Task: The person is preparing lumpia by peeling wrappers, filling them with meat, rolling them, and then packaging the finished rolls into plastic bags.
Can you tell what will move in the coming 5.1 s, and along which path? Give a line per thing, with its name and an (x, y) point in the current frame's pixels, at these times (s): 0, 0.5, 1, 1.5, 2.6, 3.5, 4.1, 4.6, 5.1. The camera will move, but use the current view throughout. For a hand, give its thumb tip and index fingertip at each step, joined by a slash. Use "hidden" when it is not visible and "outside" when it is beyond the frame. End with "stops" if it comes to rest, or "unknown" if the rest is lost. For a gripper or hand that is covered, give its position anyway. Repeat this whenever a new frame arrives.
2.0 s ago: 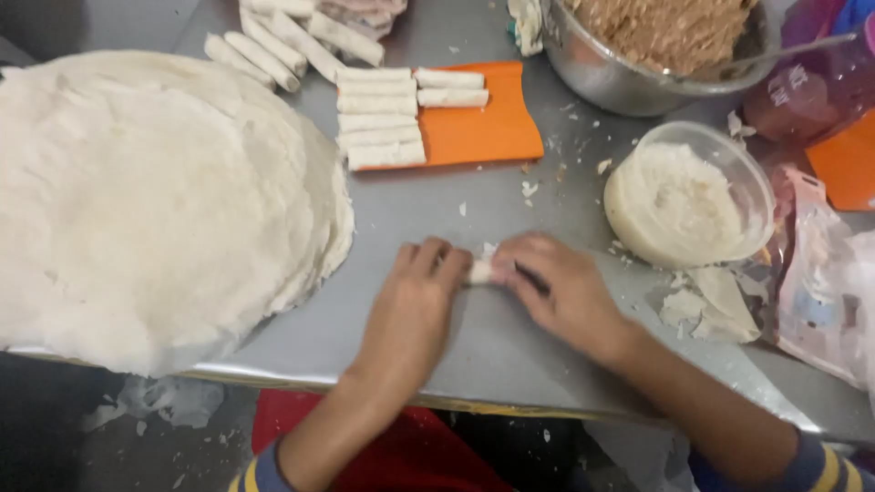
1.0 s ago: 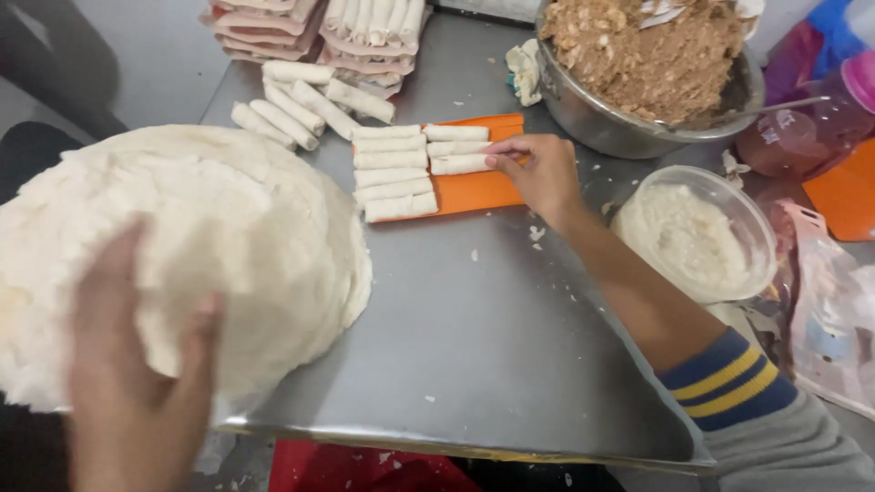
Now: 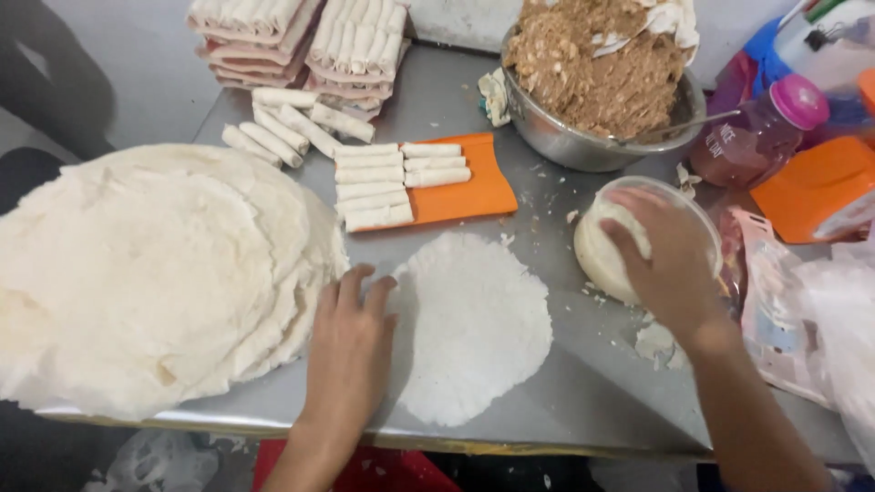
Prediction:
lumpia wrapper: (468, 328) (453, 348) (456, 347) (456, 347) (456, 347) (456, 347) (456, 347) (456, 347) (467, 314)
metal fork: (670, 128) (670, 128) (670, 128) (742, 52) (705, 100) (590, 264) (536, 348) (530, 280) (664, 133)
left hand: (382, 317)/(388, 282) (475, 424)/(501, 384) (488, 436)/(504, 403) (479, 435)/(505, 398) (487, 441)/(506, 396) (476, 396)/(459, 326) (459, 399)/(448, 389) (477, 428)/(459, 338) (417, 314)/(426, 270)
right hand: (605, 221)/(606, 197) (456, 359)/(417, 331) (490, 261)/(471, 244) (791, 54)/(797, 71) (720, 100)/(740, 105) (612, 245)/(586, 257) (549, 335)/(556, 347) (546, 282)/(533, 283) (581, 189)/(536, 172)

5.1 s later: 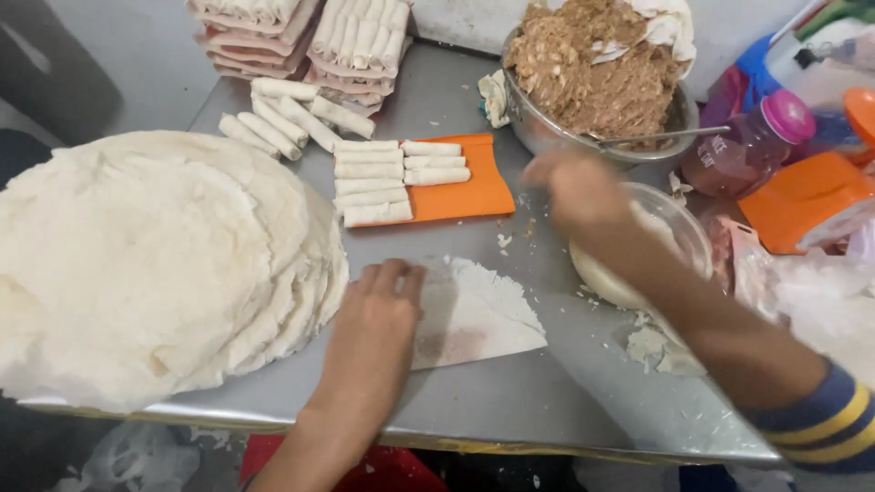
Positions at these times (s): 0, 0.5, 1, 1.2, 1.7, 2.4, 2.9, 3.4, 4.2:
lumpia wrapper: (458, 317) (455, 316) (448, 318) (449, 318) (438, 314) (438, 303) (446, 295) (440, 274) (425, 271)
left hand: (409, 316)/(419, 273) (407, 337)/(406, 307) (428, 384)/(435, 343) (397, 363)/(407, 351) (446, 370)/(444, 327) (439, 352)/(435, 330) (430, 325)/(430, 297) (414, 288)/(421, 272) (384, 271)/(386, 248)
right hand: (571, 201)/(528, 182) (518, 276)/(511, 278) (477, 374)/(454, 343) (494, 349)/(477, 348) (461, 361)/(453, 322) (455, 344)/(459, 335) (453, 314)/(458, 299) (455, 278)/(455, 271) (457, 259)/(447, 248)

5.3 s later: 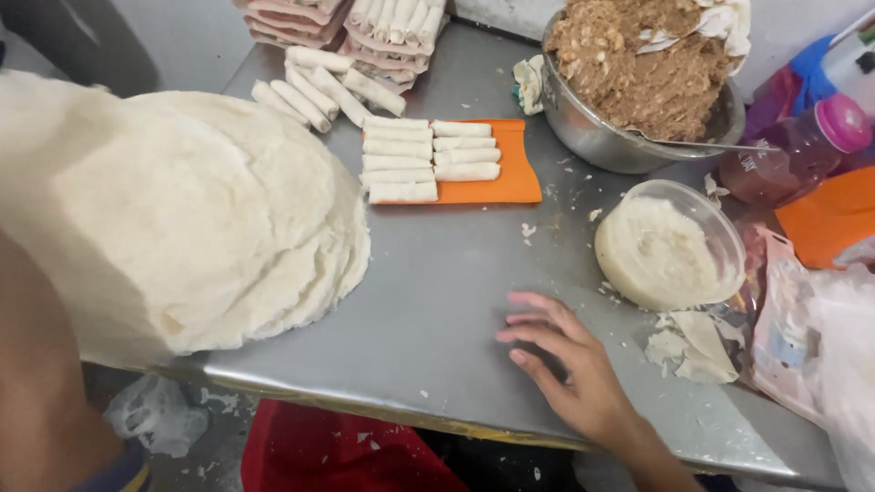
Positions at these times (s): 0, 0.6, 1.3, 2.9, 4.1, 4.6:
lumpia wrapper with a small tear: hidden (503, 366) (534, 316) (565, 299) (472, 351) (541, 345)
thin bunch of lumpia wrappers: (62, 157) (489, 356) (490, 340) (215, 228) stops
left hand: (52, 228)/(55, 245) (419, 333)/(402, 283) (459, 372)/(462, 339) unknown
right hand: (513, 356)/(495, 347) (553, 312)/(571, 261) (519, 348)/(509, 341) (549, 344)/(538, 317) (468, 323)/(442, 279) (706, 133)/(721, 150)

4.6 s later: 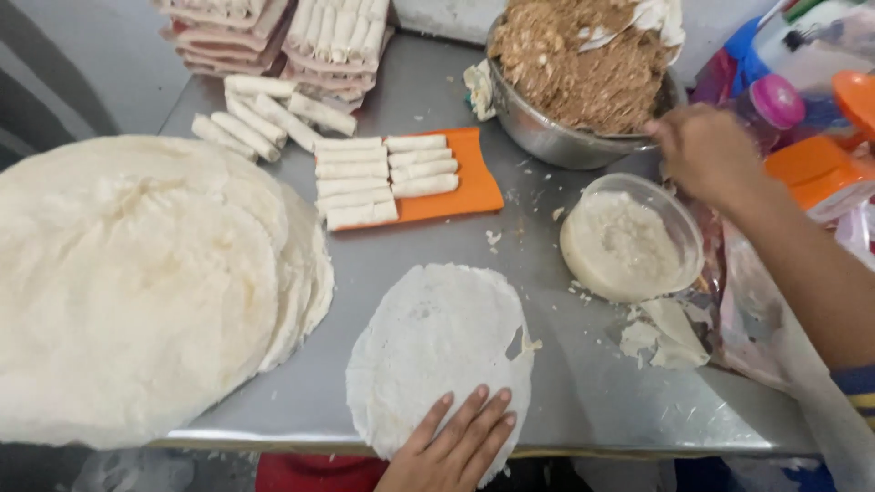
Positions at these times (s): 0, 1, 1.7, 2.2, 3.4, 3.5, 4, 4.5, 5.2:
metal fork: (640, 135) hidden (627, 30) (707, 114) (632, 132) (657, 122) (644, 137) stops
left hand: (492, 457)/(514, 412) (565, 220)/(546, 196) (535, 97)/(517, 110) (531, 125)/(509, 119) (501, 447)/(501, 390) (498, 450)/(502, 388) (530, 212)/(540, 189) (514, 197)/(527, 191) (545, 140)/(561, 143)

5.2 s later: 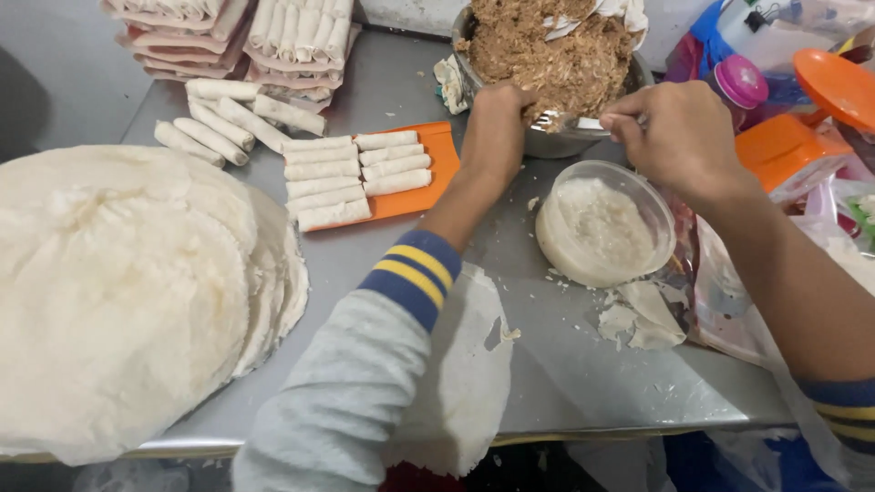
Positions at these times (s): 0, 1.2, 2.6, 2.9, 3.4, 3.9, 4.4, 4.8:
lumpia wrapper with a small tear: (451, 373) (451, 373) (411, 338) (414, 318) (414, 332) (397, 330) (406, 329) (395, 337)
metal fork: (596, 124) (477, 358) (641, 128) stops
left hand: (506, 131)/(521, 133) (434, 419)/(421, 382) (399, 397)/(409, 384) (409, 387)/(420, 358) (374, 391)/(376, 390) (396, 403)/(384, 369) (408, 407)/(407, 356) (396, 404)/(392, 383)
right hand: (606, 115)/(603, 122) (505, 350)/(503, 353) (462, 399)/(426, 364) (433, 380)/(417, 360) (458, 376)/(448, 375) (431, 382)/(410, 348) (427, 380)/(427, 345) (434, 391)/(405, 360)

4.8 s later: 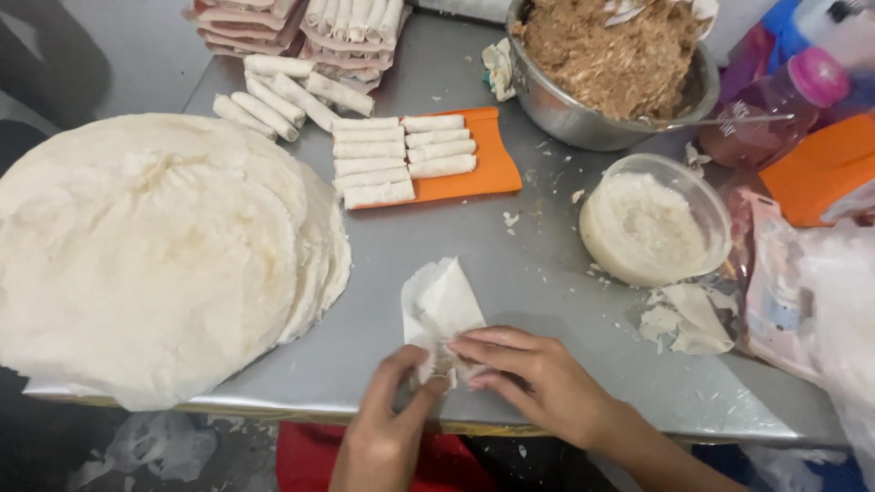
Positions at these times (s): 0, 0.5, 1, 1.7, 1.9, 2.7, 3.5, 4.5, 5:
lumpia wrapper with a small tear: (443, 321) (452, 315) (454, 312) (441, 280) (447, 277) (444, 296) (453, 177) stops
thin bunch of lumpia wrappers: (148, 260) (148, 260) (148, 260) (148, 260) (148, 260) (148, 260) (122, 236) (480, 354) (465, 364)
left hand: (434, 388)/(430, 367) (463, 357)/(465, 353) (446, 354)/(449, 334) (406, 277)/(414, 280) (408, 285)/(418, 268) (434, 285)/(438, 255) (63, 261)/(35, 252) (423, 378)/(422, 359) (427, 387)/(436, 365)
right hand: (475, 379)/(448, 346) (460, 363)/(478, 354) (467, 337)/(468, 325) (449, 261)/(446, 271) (461, 275)/(454, 273) (465, 290)/(449, 276) (481, 196)/(463, 190) (448, 387)/(450, 392) (505, 353)/(488, 362)

